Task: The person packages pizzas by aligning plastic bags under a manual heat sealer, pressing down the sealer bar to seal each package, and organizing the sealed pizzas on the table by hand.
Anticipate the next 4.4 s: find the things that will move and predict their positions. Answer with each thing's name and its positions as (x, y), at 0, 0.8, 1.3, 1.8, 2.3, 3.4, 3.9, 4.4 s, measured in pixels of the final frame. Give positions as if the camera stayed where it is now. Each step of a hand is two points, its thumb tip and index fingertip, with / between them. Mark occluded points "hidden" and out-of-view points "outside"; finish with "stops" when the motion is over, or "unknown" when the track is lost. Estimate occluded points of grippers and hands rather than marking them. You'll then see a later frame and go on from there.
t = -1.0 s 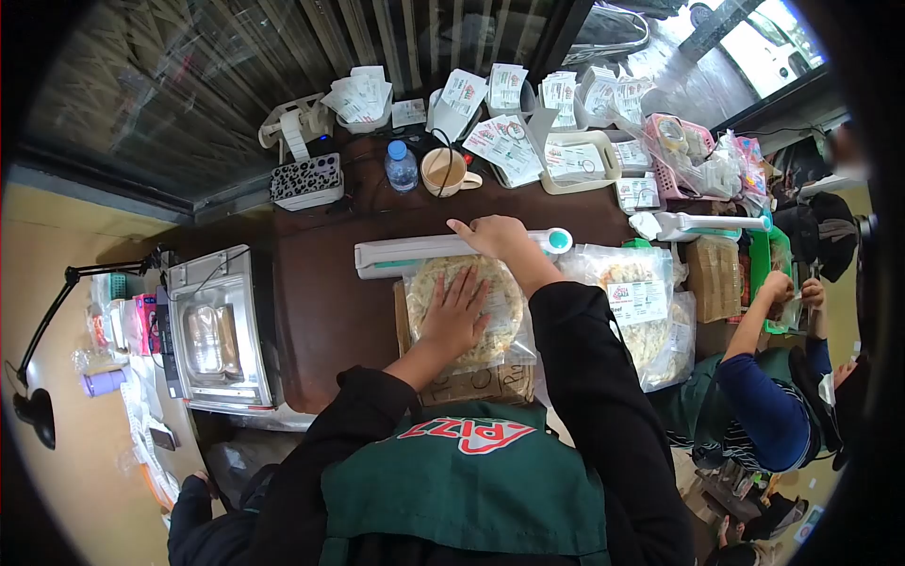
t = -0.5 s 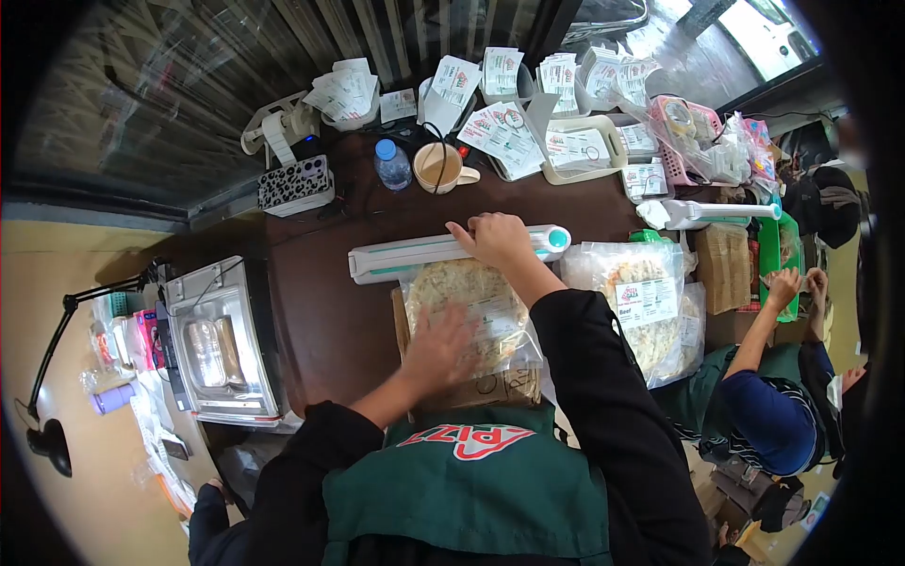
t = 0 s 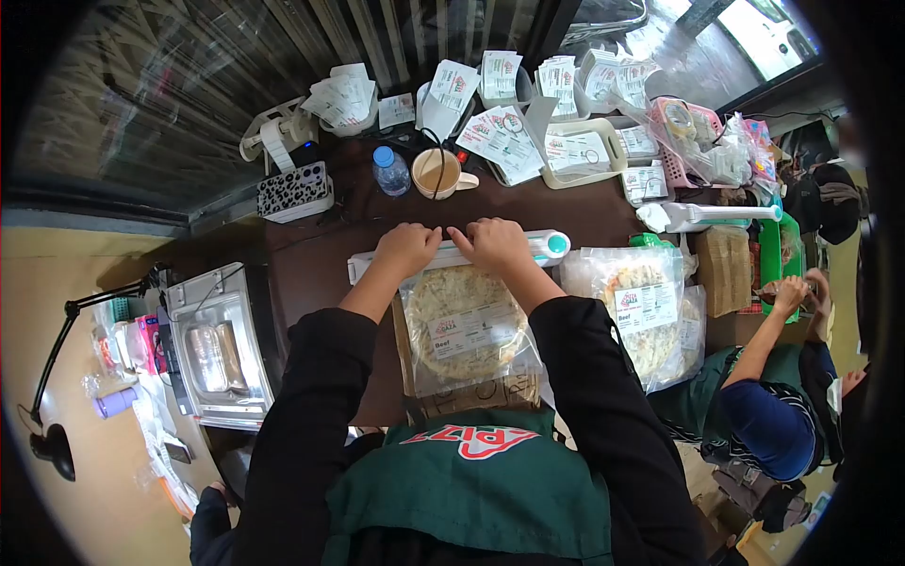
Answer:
small pizza in clear labeled bag: (464, 324) (464, 324) (464, 324) (464, 324) (464, 324) (464, 324) (466, 315) (474, 363)
left hand: (437, 230)/(429, 242) (441, 231)/(430, 244) (434, 228)/(427, 238) (447, 233)/(427, 240) (447, 231)/(430, 241) (445, 230)/(428, 244) (411, 257)/(408, 236) (394, 343)/(390, 335)
right hand: (452, 232)/(477, 243) (454, 233)/(478, 241) (457, 225)/(476, 243) (458, 226)/(476, 242) (460, 227)/(480, 242) (489, 243)/(490, 234) (530, 361)/(536, 359) (523, 402)/(513, 396)

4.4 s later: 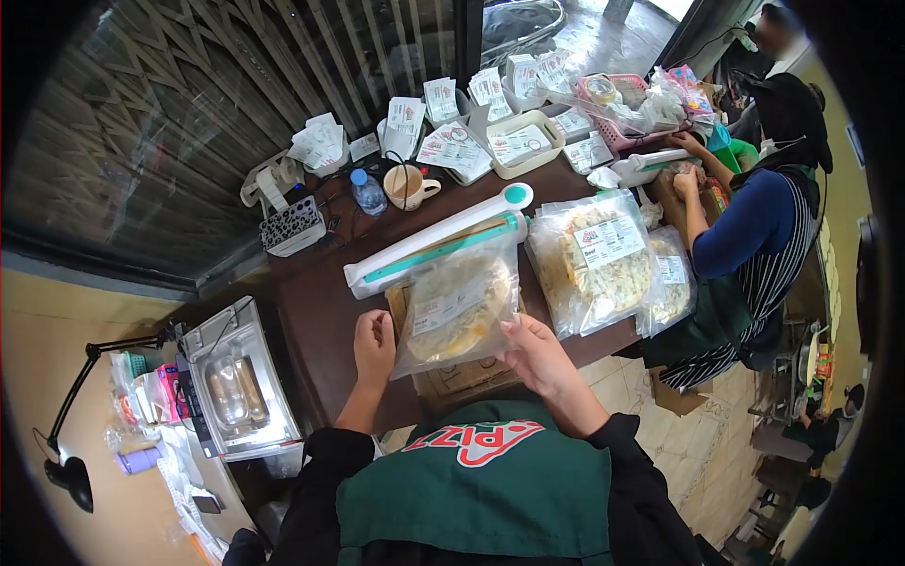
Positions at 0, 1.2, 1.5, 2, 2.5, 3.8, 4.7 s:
small pizza in clear labeled bag: (457, 306) (684, 290) (671, 288) stops
left hand: (390, 318)/(387, 316) (679, 271)/(665, 266) (692, 336)/(676, 329) (620, 353)/(610, 346) (518, 419)/(513, 401) (422, 484)/(424, 471) (563, 333)/(551, 319)
right hand: (505, 322)/(495, 319) (704, 313)/(697, 302) (708, 309)/(700, 299) (691, 303)/(684, 308) (618, 289)/(607, 292) (448, 440)/(453, 427) (660, 342)/(647, 353)

